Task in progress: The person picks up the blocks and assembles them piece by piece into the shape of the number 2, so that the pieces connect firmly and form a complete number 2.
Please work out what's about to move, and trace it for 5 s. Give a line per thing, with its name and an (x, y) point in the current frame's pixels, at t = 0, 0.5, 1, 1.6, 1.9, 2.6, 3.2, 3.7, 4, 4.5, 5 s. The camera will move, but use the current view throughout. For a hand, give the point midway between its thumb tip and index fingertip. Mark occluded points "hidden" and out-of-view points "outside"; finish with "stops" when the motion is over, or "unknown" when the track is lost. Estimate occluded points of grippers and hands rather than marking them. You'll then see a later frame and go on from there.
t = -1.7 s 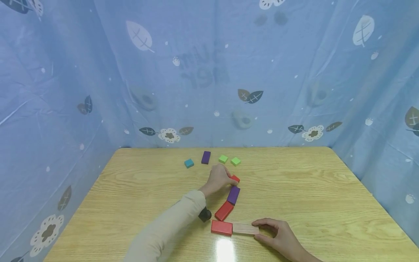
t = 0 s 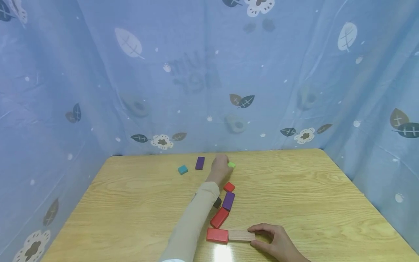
lime green square block: (231, 165) (227, 166) (224, 172) (221, 176) (221, 178) stops
left hand: (229, 168) (228, 167) (226, 173) (224, 176) (224, 178) (225, 179) (224, 177) (224, 178) (225, 179) (224, 178) (229, 184)

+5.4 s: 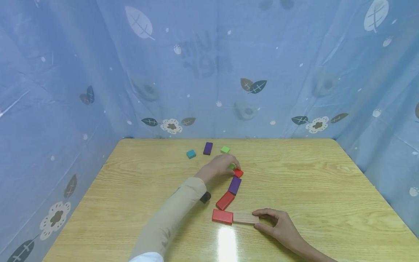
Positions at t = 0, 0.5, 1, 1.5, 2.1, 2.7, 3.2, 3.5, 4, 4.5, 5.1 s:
lime green square block: (225, 150) (225, 150) (225, 150) (225, 150) (225, 150) (225, 150) (225, 150) (226, 148) (226, 146) (222, 148) (221, 161)
left hand: (239, 173) (239, 173) (240, 171) (234, 167) (239, 166) (238, 167) (228, 147) (229, 147) (228, 147) (224, 148) (224, 162)

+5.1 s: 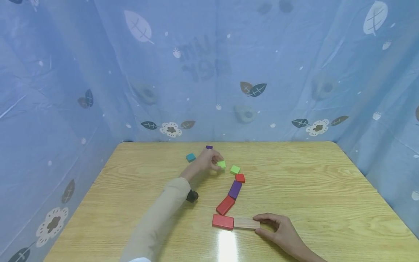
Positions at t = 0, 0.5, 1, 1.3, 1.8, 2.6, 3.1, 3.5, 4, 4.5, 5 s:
purple rectangular block: (208, 151) (208, 151) (208, 151) (208, 151) (208, 151) (208, 151) (208, 148) (206, 150) (206, 157) (208, 170) (213, 174)
left hand: (224, 165) (228, 167) (228, 169) (224, 162) (227, 168) (210, 153) (210, 151) (207, 152) (206, 159) (208, 172) (213, 176)

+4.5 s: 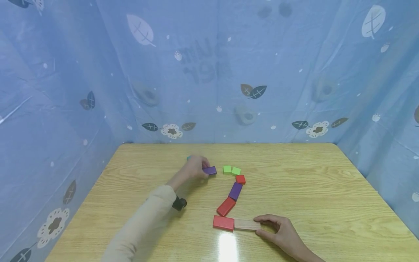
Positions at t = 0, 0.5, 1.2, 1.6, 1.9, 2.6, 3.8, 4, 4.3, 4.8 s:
teal square block: (190, 158) (190, 158) (190, 158) (190, 158) (190, 158) (191, 159) (189, 167) (189, 171) (194, 176) (199, 181)
left hand: (209, 173) (214, 177) (216, 175) (216, 175) (216, 168) (192, 161) (189, 171) (189, 176) (194, 182) (199, 187)

